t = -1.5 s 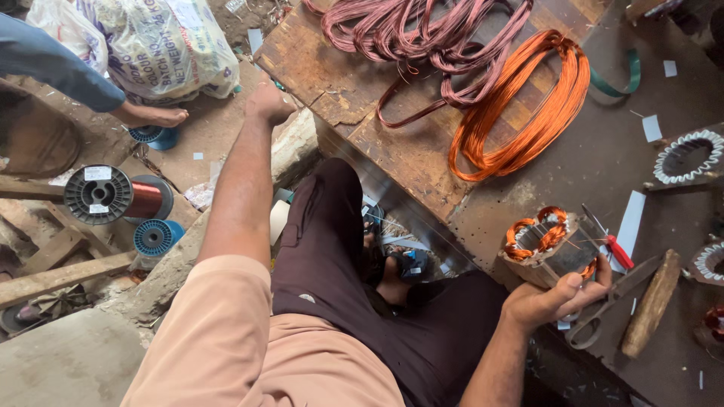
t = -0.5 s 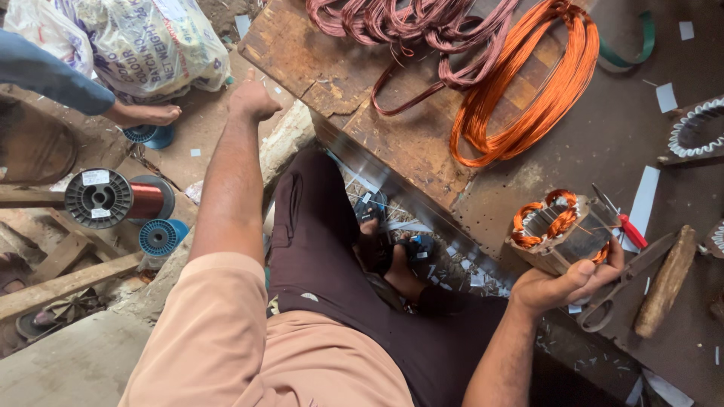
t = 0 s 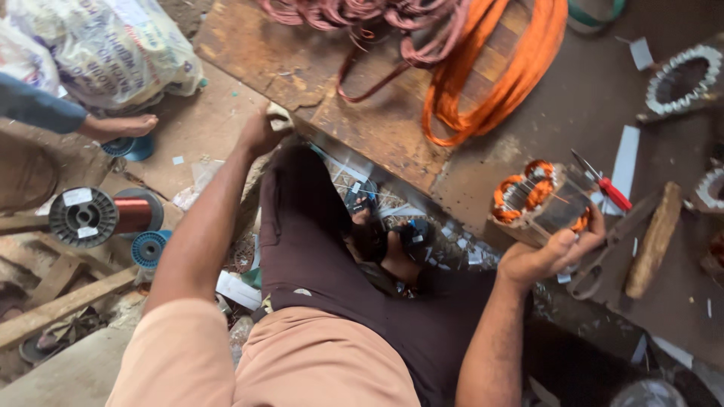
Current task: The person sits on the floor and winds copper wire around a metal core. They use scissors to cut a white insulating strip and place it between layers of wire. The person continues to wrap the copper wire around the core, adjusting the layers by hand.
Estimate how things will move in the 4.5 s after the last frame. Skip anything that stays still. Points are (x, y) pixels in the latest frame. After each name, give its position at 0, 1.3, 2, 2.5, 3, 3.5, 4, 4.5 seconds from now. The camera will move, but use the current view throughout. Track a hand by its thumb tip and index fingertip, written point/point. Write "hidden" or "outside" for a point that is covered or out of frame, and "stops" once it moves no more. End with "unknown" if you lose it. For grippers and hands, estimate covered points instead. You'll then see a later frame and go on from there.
small metal stator with copper windings: (544, 205) (546, 212) (584, 248) (572, 236) (583, 231) (564, 217) (566, 217) (559, 210)
red-handled screwdriver: (604, 184) (604, 184) (604, 184) (652, 276) (484, 285) (475, 257) hidden hidden
left hand: (294, 130)/(281, 110) (458, 254)/(467, 231) (554, 293)/(567, 195) (548, 287)/(570, 193) (597, 223)/(638, 172) (577, 220)/(605, 162) (585, 214)/(600, 186) (584, 200)/(587, 188)
right hand: (569, 234)/(589, 203) (555, 235)/(586, 233) (651, 265)/(668, 254) (655, 289)/(685, 299) (512, 300)/(525, 292) (501, 258)/(515, 250) (464, 260)/(475, 256) (466, 259)/(485, 286)

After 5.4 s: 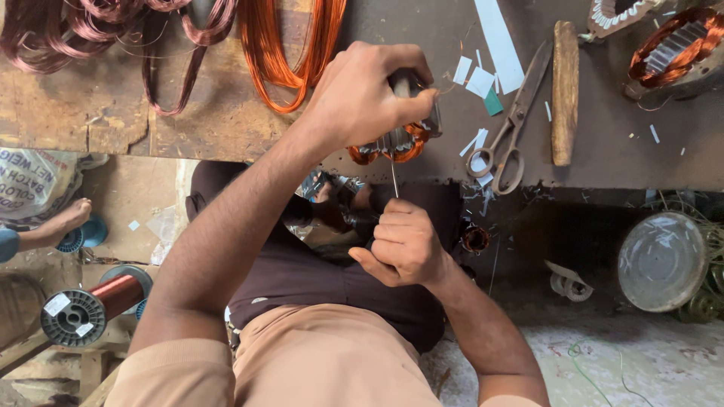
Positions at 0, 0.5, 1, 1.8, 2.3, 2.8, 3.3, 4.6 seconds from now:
small metal stator with copper windings: (396, 119) (426, 126) (428, 131) (408, 140) (390, 140) (381, 136) (378, 134) (367, 146)
red-handled screwdriver: (397, 199) hidden hidden hidden (448, 107) stops
left hand: (425, 100)/(420, 80) (450, 131)/(440, 108) (443, 97)/(436, 77) (393, 116)/(396, 86) (370, 150)/(359, 112) (365, 149)/(353, 110) (366, 145)/(352, 108) (201, 90)/(212, 84)
right hand: (350, 249)/(395, 259) (345, 190)/(379, 212) (346, 212)/(385, 230) (481, 84)/(479, 105) (400, 152)/(414, 119) (397, 150)/(408, 126) (396, 148)/(405, 119) (408, 120)/(404, 101)

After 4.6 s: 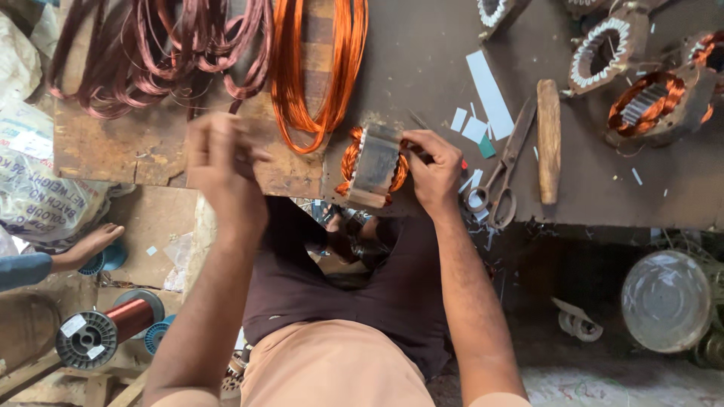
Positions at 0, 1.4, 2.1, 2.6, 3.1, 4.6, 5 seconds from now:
small metal stator with copper windings: (372, 166) (376, 137) stops
long wide white insulating strip: hidden outside outside (363, 53) (397, 79) (401, 91) (399, 86)
left hand: (237, 122)/(245, 118) (347, 42)/(328, 26) outside (362, 95)/(347, 42) (394, 118)/(415, 76) (397, 123)/(421, 84) (394, 113)/(411, 54)
right hand: (408, 150)/(404, 133) (412, 137)/(413, 116) (445, 147)/(447, 133) (432, 149)/(434, 135) stops

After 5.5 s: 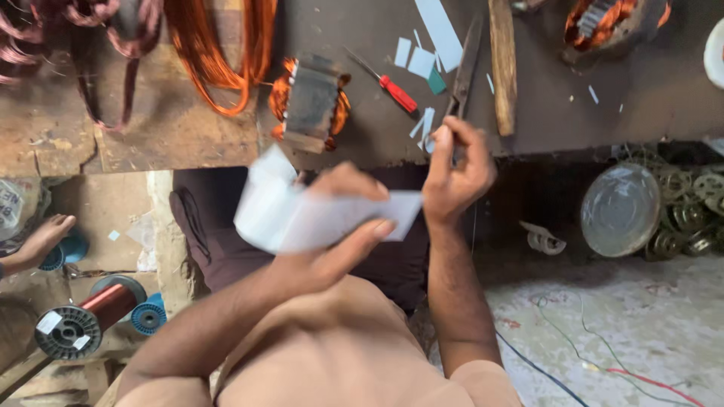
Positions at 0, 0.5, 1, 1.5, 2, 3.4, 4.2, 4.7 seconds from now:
long wide white insulating strip: (305, 215) (303, 147) (319, 133) (327, 134) (330, 133) (434, 112) (315, 198) (402, 67)
large metal scissors: (459, 90) (447, 149) (409, 206) (407, 200) (439, 199) (498, 200) (423, 160) (572, 127)
left hand: (383, 230)/(370, 193) (417, 163)/(418, 134) (432, 152)/(433, 121) (441, 160)/(444, 129) (441, 161)/(446, 139) (418, 195)/(396, 198) (392, 190)/(395, 168) (484, 59)/(492, 38)
right hand: (438, 129)/(444, 118) (444, 187)/(466, 169) (391, 245)/(397, 219) (385, 238)/(398, 219) (410, 226)/(416, 218) (459, 203)/(469, 194) (408, 185)/(415, 166) (521, 116)/(553, 95)

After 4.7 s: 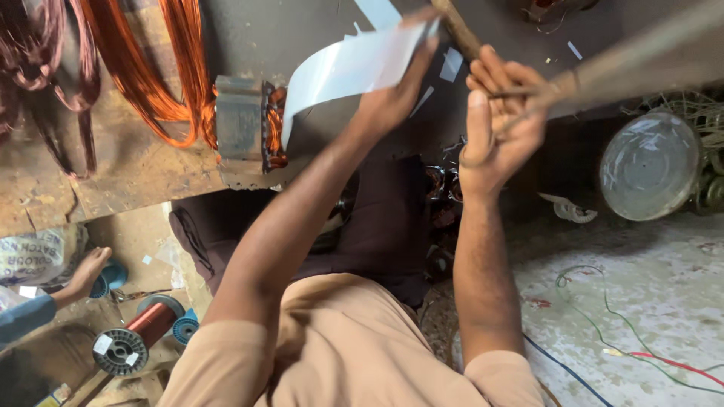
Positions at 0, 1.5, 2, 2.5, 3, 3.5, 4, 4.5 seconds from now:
long wide white insulating strip: (348, 68) (321, 135) (321, 148) (180, 90) (277, 76) (297, 77) (291, 86) (293, 86)
large metal scissors: (560, 88) (383, 174) (381, 180) (421, 146) (445, 102) stops
thick wooden stick: (462, 34) (459, 54) stops
left hand: (430, 42)/(436, 17) (375, 136)/(372, 105) (375, 142)/(381, 113) (218, 141)/(241, 103) (256, 136)/(258, 103) (276, 138)/(291, 111) (278, 134)/(291, 109) (284, 131)/(297, 106)
right hand: (477, 96)/(507, 67) (355, 215)/(369, 206) (357, 211)/(367, 208) (385, 183)/(391, 170) (403, 128)/(412, 124) stops

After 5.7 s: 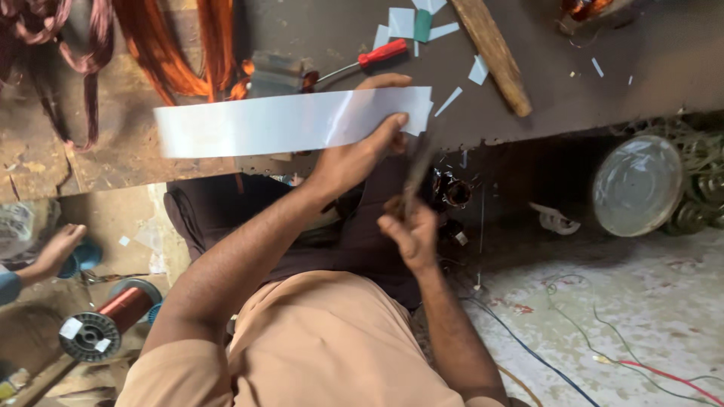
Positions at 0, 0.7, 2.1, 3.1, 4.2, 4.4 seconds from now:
long wide white insulating strip: (294, 123) (283, 118) (278, 106) (284, 110) (301, 112) (300, 110)
large metal scissors: (416, 181) (392, 163) stops
left hand: (402, 117)/(405, 81) (394, 118)/(394, 88) (395, 117)/(396, 85) (386, 115)/(394, 82) (394, 122)/(396, 90) (393, 120)/(395, 90)
right hand: (383, 219)/(387, 206) (360, 202)/(372, 187) (357, 201)/(370, 198) (358, 202)/(368, 194) (354, 200)/(369, 194) (355, 202)/(369, 202)

